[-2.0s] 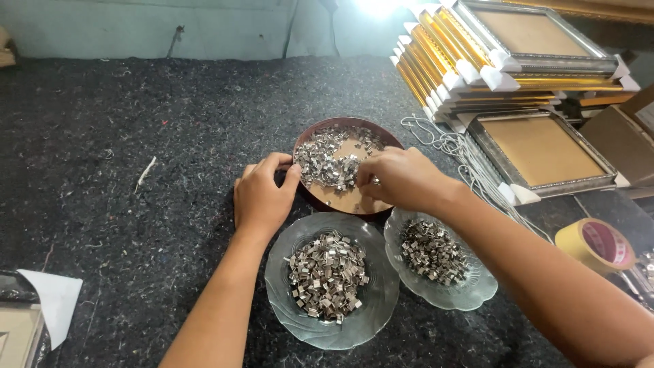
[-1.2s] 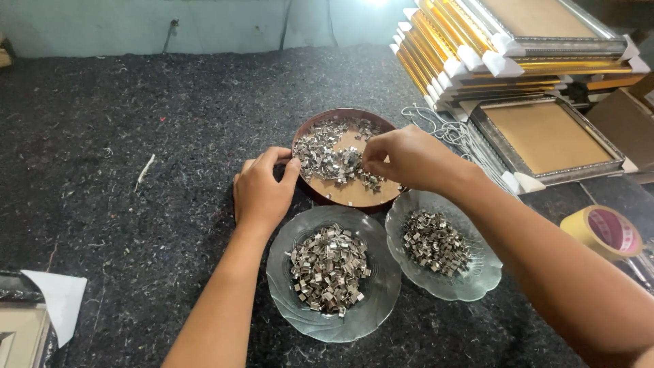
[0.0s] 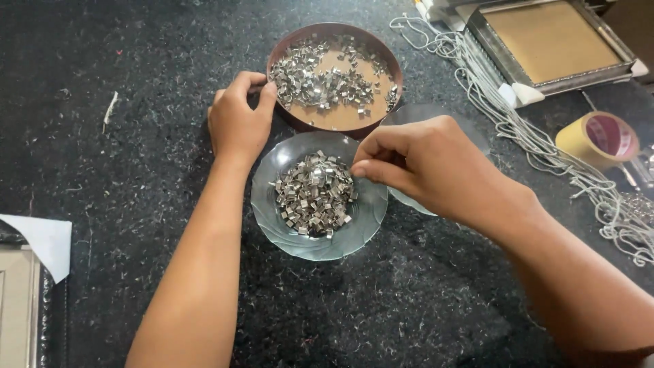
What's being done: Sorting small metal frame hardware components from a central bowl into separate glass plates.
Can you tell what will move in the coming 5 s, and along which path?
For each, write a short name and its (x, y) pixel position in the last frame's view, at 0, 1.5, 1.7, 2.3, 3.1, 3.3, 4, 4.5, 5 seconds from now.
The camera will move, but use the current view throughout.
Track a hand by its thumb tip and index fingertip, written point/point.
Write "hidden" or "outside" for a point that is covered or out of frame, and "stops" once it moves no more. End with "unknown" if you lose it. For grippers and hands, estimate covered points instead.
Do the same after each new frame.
small silver metal clips: hidden hidden hidden (316, 105) (315, 89) (312, 93) (303, 103) (349, 106) (332, 155)
right hand: (355, 178)/(358, 170) (320, 102)/(316, 97) (312, 109)/(305, 106) (322, 105)/(319, 102) (320, 86)/(308, 92) (322, 86)/(304, 86) (306, 103)/(310, 99) (354, 104)/(362, 107) (337, 150)/(363, 162)

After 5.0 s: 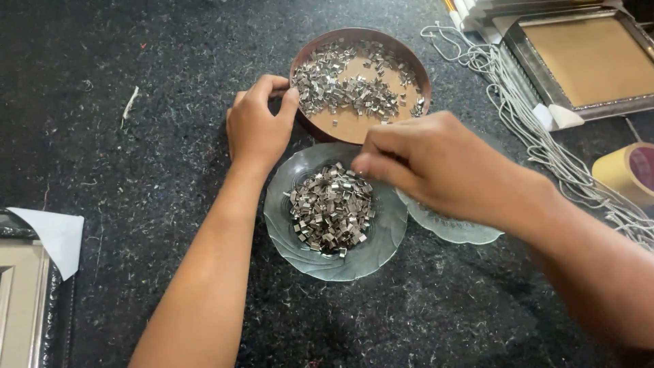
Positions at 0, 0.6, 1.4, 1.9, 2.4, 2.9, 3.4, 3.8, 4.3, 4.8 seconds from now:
small silver metal clips: hidden hidden (348, 82) (334, 78) (335, 82) (335, 86) (336, 92) (346, 167) hidden hidden
right hand: (361, 167)/(388, 181) (303, 85)/(300, 53) (321, 97)/(326, 95) (338, 82)/(337, 75) (328, 73)/(329, 71) (314, 87)/(312, 87) (340, 93)/(344, 99) (348, 165)/(345, 170) (356, 149)/(336, 151) (341, 90)/(340, 84)

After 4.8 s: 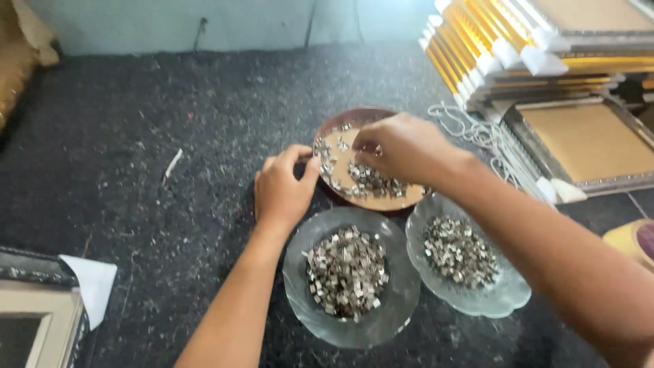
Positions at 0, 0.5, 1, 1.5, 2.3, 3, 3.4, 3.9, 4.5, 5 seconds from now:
small silver metal clips: hidden hidden (342, 177) (347, 160) (339, 166) (349, 159) (361, 235) hidden hidden hidden
right hand: (359, 162)/(357, 156) (339, 155)/(342, 150) (340, 177)/(340, 178) (348, 162)/(344, 161) (339, 165)/(336, 164) (349, 162)/(353, 163) (362, 232)/(362, 238) (379, 167)/(375, 180) (375, 139)/(367, 131) (369, 174)/(361, 176)

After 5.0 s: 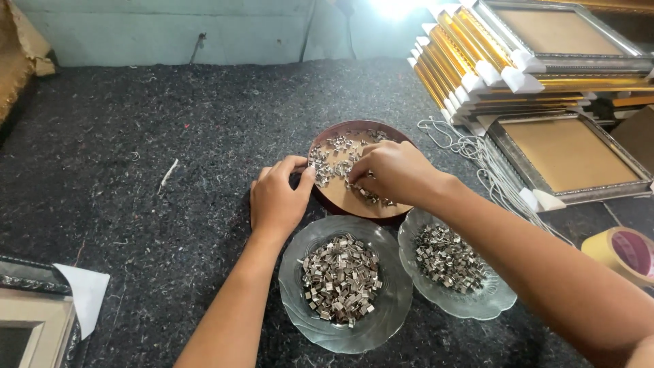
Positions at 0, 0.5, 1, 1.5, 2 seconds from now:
small silver metal clips: (350, 184) (361, 170) (353, 176) (358, 163) hidden
right hand: (361, 184)/(353, 186) (350, 184)/(350, 181) (347, 188)/(344, 181) (346, 176)/(347, 170) (330, 145)/(317, 147)

